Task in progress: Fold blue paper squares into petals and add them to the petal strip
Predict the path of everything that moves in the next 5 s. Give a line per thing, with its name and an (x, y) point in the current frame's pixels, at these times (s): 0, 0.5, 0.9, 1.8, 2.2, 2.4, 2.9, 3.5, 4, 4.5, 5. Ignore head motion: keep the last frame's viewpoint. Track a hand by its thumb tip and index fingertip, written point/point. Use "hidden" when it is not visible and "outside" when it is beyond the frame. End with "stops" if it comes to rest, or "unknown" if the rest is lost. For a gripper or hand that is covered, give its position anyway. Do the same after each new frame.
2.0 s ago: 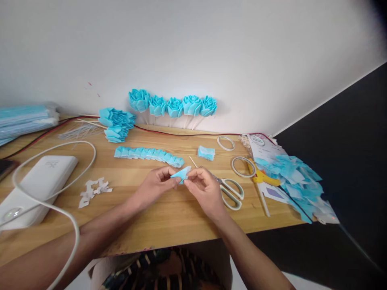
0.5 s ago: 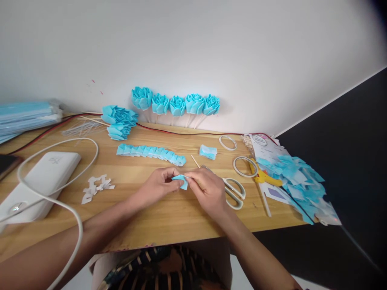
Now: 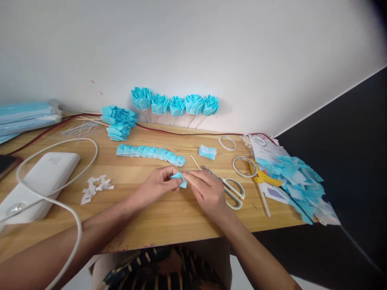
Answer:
right hand: (192, 182)/(180, 174) (192, 182)/(180, 173) (196, 177)/(188, 163) (186, 178)/(187, 181) (187, 178)/(188, 182) (190, 175)/(187, 172) (188, 177)/(188, 182) (231, 180)/(225, 177) (218, 176)/(214, 176) (223, 172)/(218, 172) (195, 181)/(187, 177)

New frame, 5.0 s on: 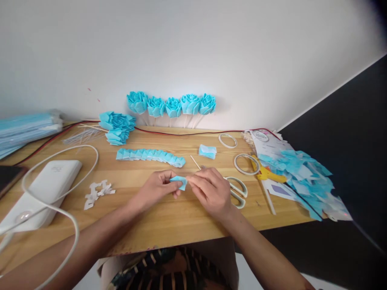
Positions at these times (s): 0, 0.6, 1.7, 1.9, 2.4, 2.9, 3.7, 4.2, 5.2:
folded blue paper petal: (180, 182) (178, 180) (179, 180) (177, 177) (178, 172) (179, 173) (180, 175) (180, 176) (176, 174)
left hand: (185, 183)/(179, 188) (183, 181)/(179, 186) (179, 176)/(177, 185) (177, 171)/(176, 180) (178, 175)/(173, 181) (180, 176)/(173, 182) (181, 178)/(171, 186) (181, 180)/(171, 188) (179, 174)/(175, 182)
right hand: (194, 182)/(185, 178) (188, 184)/(179, 182) (187, 179)/(181, 162) (184, 177)/(177, 159) (182, 174)/(178, 158) (193, 167)/(188, 155) (214, 173)/(209, 173) (217, 168)/(214, 170) (189, 167)/(183, 163)

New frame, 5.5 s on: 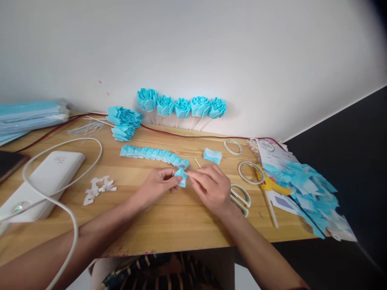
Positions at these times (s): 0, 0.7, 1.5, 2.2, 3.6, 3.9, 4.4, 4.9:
folded blue paper petal: (181, 177) (181, 179) (179, 175) (182, 175) (188, 178) (185, 171) (182, 174) (185, 174)
left hand: (185, 177)/(179, 185) (185, 178)/(180, 186) (180, 174)/(179, 181) (187, 180)/(181, 185) (185, 180)/(181, 184) (182, 173)/(178, 179) (182, 173)/(178, 177) (184, 179)/(179, 184)
right hand: (194, 177)/(186, 174) (191, 179)/(184, 176) (194, 182)/(180, 176) (187, 180)/(183, 162) (195, 167)/(189, 158) (187, 177)/(185, 158) (187, 178)/(183, 159) (190, 171)/(186, 159)

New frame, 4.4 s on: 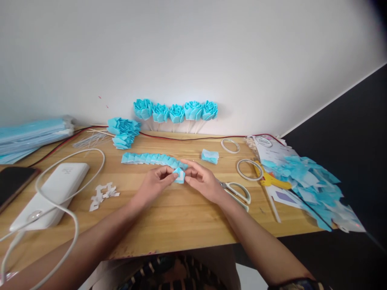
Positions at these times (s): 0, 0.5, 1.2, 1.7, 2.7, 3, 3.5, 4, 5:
folded blue paper petal: (180, 176) (183, 175) (187, 179) (183, 171) (184, 167) (195, 156) (167, 183) stops
left hand: (179, 174)/(176, 179) (181, 180)/(177, 185) (183, 183)/(178, 188) (182, 176)/(179, 181) (175, 167)/(173, 177) (172, 165)/(173, 174) (158, 154)/(164, 160) (164, 158)/(168, 164) (166, 161)/(169, 166)
right hand: (185, 178)/(180, 161) (187, 171)/(183, 160) (191, 169)/(185, 160) (186, 178)/(182, 161) (188, 173)/(185, 159) (199, 161)/(197, 158) (182, 179)/(176, 166) (230, 161)/(225, 152) (216, 150)/(210, 148)

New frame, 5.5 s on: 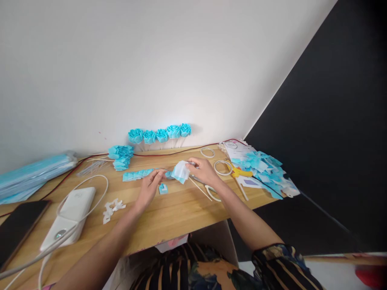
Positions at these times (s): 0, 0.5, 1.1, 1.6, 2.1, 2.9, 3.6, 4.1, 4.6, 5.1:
white paper square: (182, 170) (174, 177) (216, 177) (204, 178) (186, 182) (165, 174) stops
blue paper square: (178, 177) (168, 179) (173, 180) (180, 193) stops
wooden skewer: (198, 188) (198, 188) (198, 188) (198, 188) (198, 188) (198, 188) (193, 184) (220, 174) (220, 178) (220, 178)
white tape roll: (223, 168) (223, 168) (223, 168) (223, 168) (223, 168) (223, 168) (223, 168) (223, 168) (223, 165) (208, 151)
left hand: (162, 171)/(167, 174) (170, 179)/(168, 167) (172, 177)/(174, 171) (169, 189)/(172, 191) (182, 182)/(182, 173) (164, 169)/(164, 171) stops
right hand: (187, 166)/(184, 167) (179, 170)/(174, 171) (220, 169)/(218, 169) (210, 171)/(207, 171) (189, 179)/(181, 166) (214, 187)/(209, 179) (198, 185)/(192, 183) (229, 177)/(222, 171) (227, 171)/(224, 173) (208, 155)/(207, 154)

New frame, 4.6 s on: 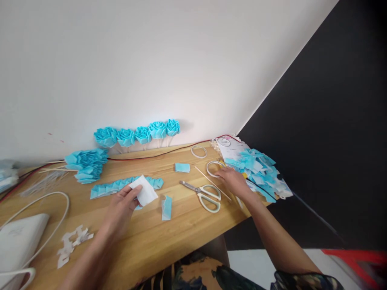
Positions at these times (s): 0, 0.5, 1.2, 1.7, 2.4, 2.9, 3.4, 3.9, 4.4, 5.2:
white paper square: (144, 191) (144, 191) (145, 190) (143, 183) (144, 198) (143, 196) (147, 187) (149, 182) (146, 186) (147, 188)
white tape roll: (216, 168) (199, 151) (194, 154) stops
left hand: (143, 186)/(144, 184) (144, 185)/(144, 184) (143, 185)/(144, 188) (139, 182)/(145, 182) (151, 195)/(147, 202) (149, 191)/(148, 203) (148, 191)/(147, 197) (141, 184)/(139, 191) (134, 181)/(134, 187) (133, 181)/(133, 187)
right hand: (220, 175)/(216, 176) (199, 156)/(198, 154) (158, 191)/(153, 183) (150, 178)/(152, 181) (153, 196)/(151, 197) (152, 193)/(151, 190) (155, 186)/(151, 170) (154, 189)/(148, 175) (153, 193)/(147, 179) (156, 193)/(146, 181)

